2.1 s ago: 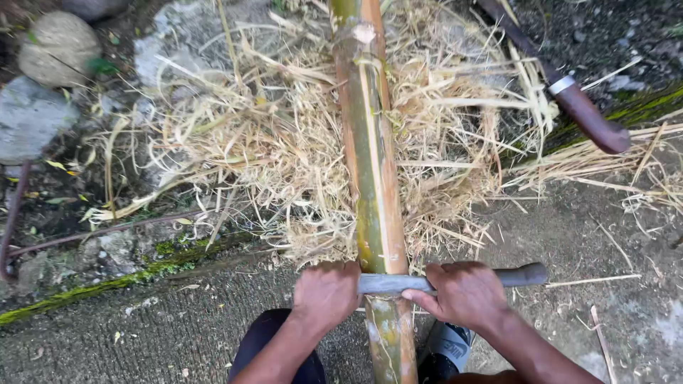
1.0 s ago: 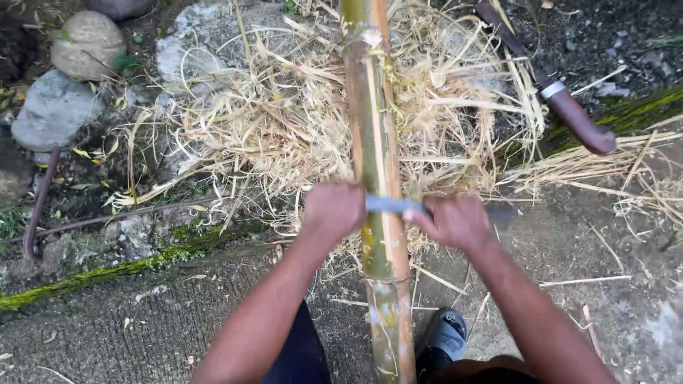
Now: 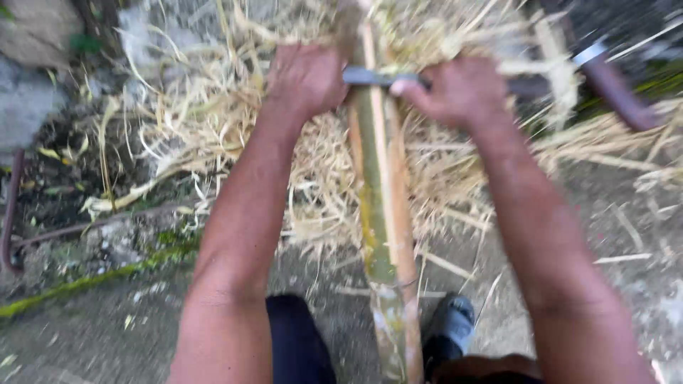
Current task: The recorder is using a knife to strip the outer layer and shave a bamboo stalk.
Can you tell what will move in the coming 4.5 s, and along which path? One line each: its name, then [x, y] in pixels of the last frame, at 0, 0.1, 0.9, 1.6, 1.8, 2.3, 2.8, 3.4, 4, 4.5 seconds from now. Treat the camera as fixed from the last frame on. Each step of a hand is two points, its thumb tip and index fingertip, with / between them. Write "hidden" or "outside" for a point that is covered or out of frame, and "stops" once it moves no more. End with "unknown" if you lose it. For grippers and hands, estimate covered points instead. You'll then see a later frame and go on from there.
long steel knife with dark handle: [408, 81] [403, 134] [409, 65] [418, 232] [425, 285] [417, 182] [429, 285] [412, 139] [408, 83] [428, 247]
left hand: [345, 75]/[334, 84] [344, 127]/[331, 135] [335, 68]/[326, 84] [355, 230]/[349, 232] [362, 288]/[356, 288] [365, 176]/[340, 185] [361, 276]/[353, 281] [338, 131]/[333, 145] [341, 69]/[341, 79] [356, 234]/[350, 242]
right hand: [395, 100]/[434, 106] [395, 140]/[432, 150] [398, 79]/[448, 88] [415, 246]/[449, 244] [418, 296]/[449, 287] [405, 190]/[438, 199] [420, 293]/[451, 291] [405, 144]/[445, 156] [397, 92]/[437, 100] [419, 259]/[453, 257]

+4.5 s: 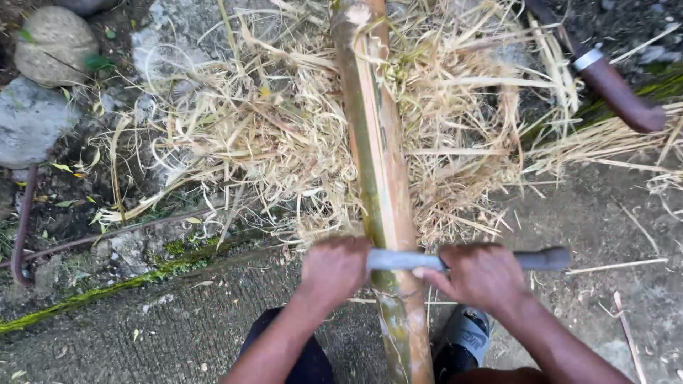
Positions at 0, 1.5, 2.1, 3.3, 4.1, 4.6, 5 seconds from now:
long steel knife with dark handle: [429, 261] [431, 284] [398, 60] [402, 104] [429, 286] [417, 154] [423, 90]
left hand: [358, 249]/[353, 258] [358, 276]/[356, 276] [316, 67]/[319, 76] [330, 106]/[324, 120] [362, 275]/[356, 276] [349, 146]/[345, 157] [354, 93]/[349, 99]
right hand: [420, 273]/[454, 271] [422, 294]/[460, 289] [382, 67]/[441, 70] [395, 112]/[439, 127] [417, 296]/[453, 291] [407, 168]/[452, 175] [409, 100]/[452, 107]

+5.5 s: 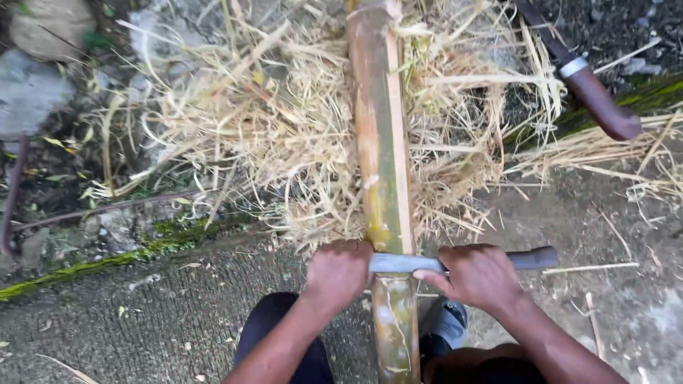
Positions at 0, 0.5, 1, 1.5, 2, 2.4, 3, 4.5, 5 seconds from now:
long steel knife with dark handle: [429, 265] [429, 256] [430, 278] [427, 264] [430, 100] [424, 107] [427, 239] [441, 290] [430, 217]
left hand: [359, 254]/[355, 256] [367, 245]/[362, 247] [369, 266]/[365, 264] [363, 249]/[360, 241] [367, 102]/[357, 104] [360, 105]/[350, 108] [360, 236]/[356, 236] [379, 274]/[372, 275] [367, 201]/[360, 203]
right hand: [417, 276]/[453, 270] [421, 265]/[455, 267] [419, 289]/[451, 285] [416, 274]/[449, 279] [411, 111]/[453, 117] [406, 121]/[448, 125] [424, 247]/[455, 247] [431, 299]/[462, 297] [421, 229]/[457, 234]

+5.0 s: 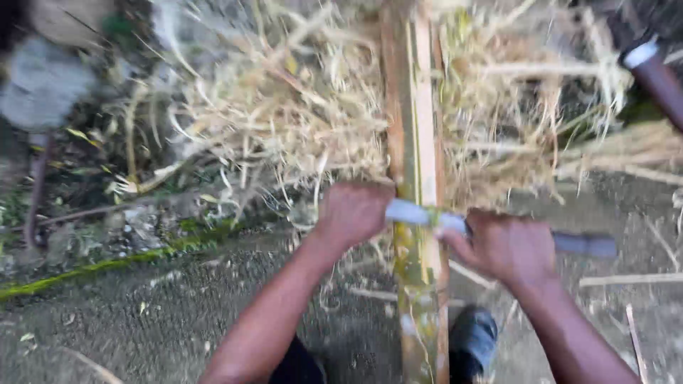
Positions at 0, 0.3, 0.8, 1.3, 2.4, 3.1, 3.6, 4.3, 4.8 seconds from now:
long steel knife with dark handle: [454, 223] [448, 259] [464, 98] [455, 59] [467, 37] [451, 223] [458, 130] [450, 118] [446, 284]
left hand: [386, 202]/[379, 203] [394, 258]/[374, 244] [427, 106]/[385, 103] [422, 60]/[378, 69] [429, 44]/[378, 48] [416, 231]/[373, 218] [420, 135]/[379, 125] [418, 127]/[373, 124] [412, 288]/[371, 269]
right hand: [443, 236]/[481, 242] [444, 267]/[481, 274] [456, 113]/[501, 127] [439, 64]/[482, 78] [453, 47]/[504, 61] [439, 236]/[474, 237] [448, 142]/[494, 155] [434, 126]/[469, 135] [433, 293]/[466, 292]

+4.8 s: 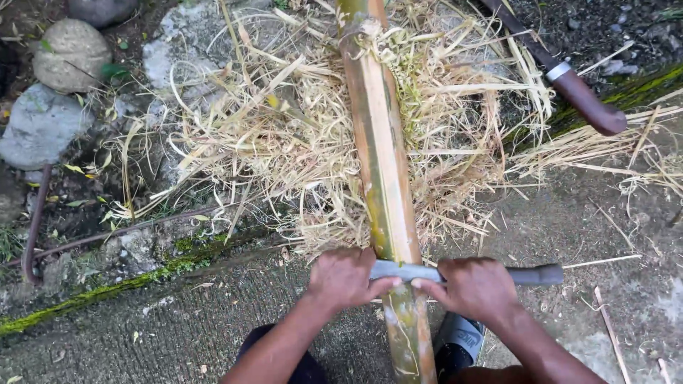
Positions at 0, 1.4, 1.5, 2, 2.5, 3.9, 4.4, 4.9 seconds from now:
long steel knife with dark handle: [429, 274] [424, 181] [422, 143] [411, 58] [435, 278] [435, 272] [423, 88] [436, 263]
left hand: [397, 280]/[359, 268] [389, 190]/[353, 184] [387, 153]/[351, 151] [381, 59]/[345, 60] [399, 285]/[362, 273] [406, 279]/[367, 270] [394, 90]/[349, 93] [404, 266]/[367, 254]
right hand: [418, 283]/[449, 281] [413, 191]/[451, 196] [412, 154]/[452, 160] [395, 65]/[435, 70] [423, 287]/[458, 289] [423, 286]/[457, 285] [408, 95]/[446, 106] [424, 275]/[454, 270]

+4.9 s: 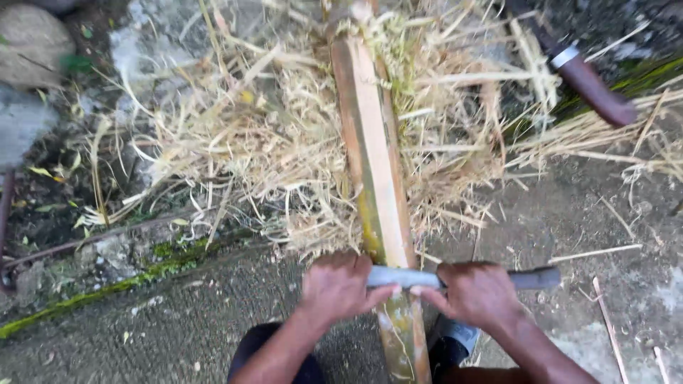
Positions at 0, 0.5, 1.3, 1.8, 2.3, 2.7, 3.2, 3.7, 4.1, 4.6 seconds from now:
long steel knife with dark handle: [429, 279] [405, 66] [424, 243] [405, 43] [433, 286] [433, 266] [432, 275] [429, 290] [428, 286] [426, 270]
left hand: [396, 285]/[358, 271] [373, 73]/[331, 79] [389, 255]/[349, 242] [377, 48]/[342, 36] [398, 294]/[358, 278] [399, 284]/[358, 269] [396, 284]/[358, 265] [393, 298]/[359, 274] [392, 290]/[354, 271] [392, 279]/[355, 258]
right hand: [417, 292]/[449, 285] [392, 77]/[436, 89] [418, 254]/[457, 262] [389, 65]/[431, 64] [425, 297]/[457, 293] [420, 284]/[456, 281] [415, 285]/[453, 287] [414, 297]/[451, 296] [411, 291]/[445, 290] [418, 275]/[454, 283]

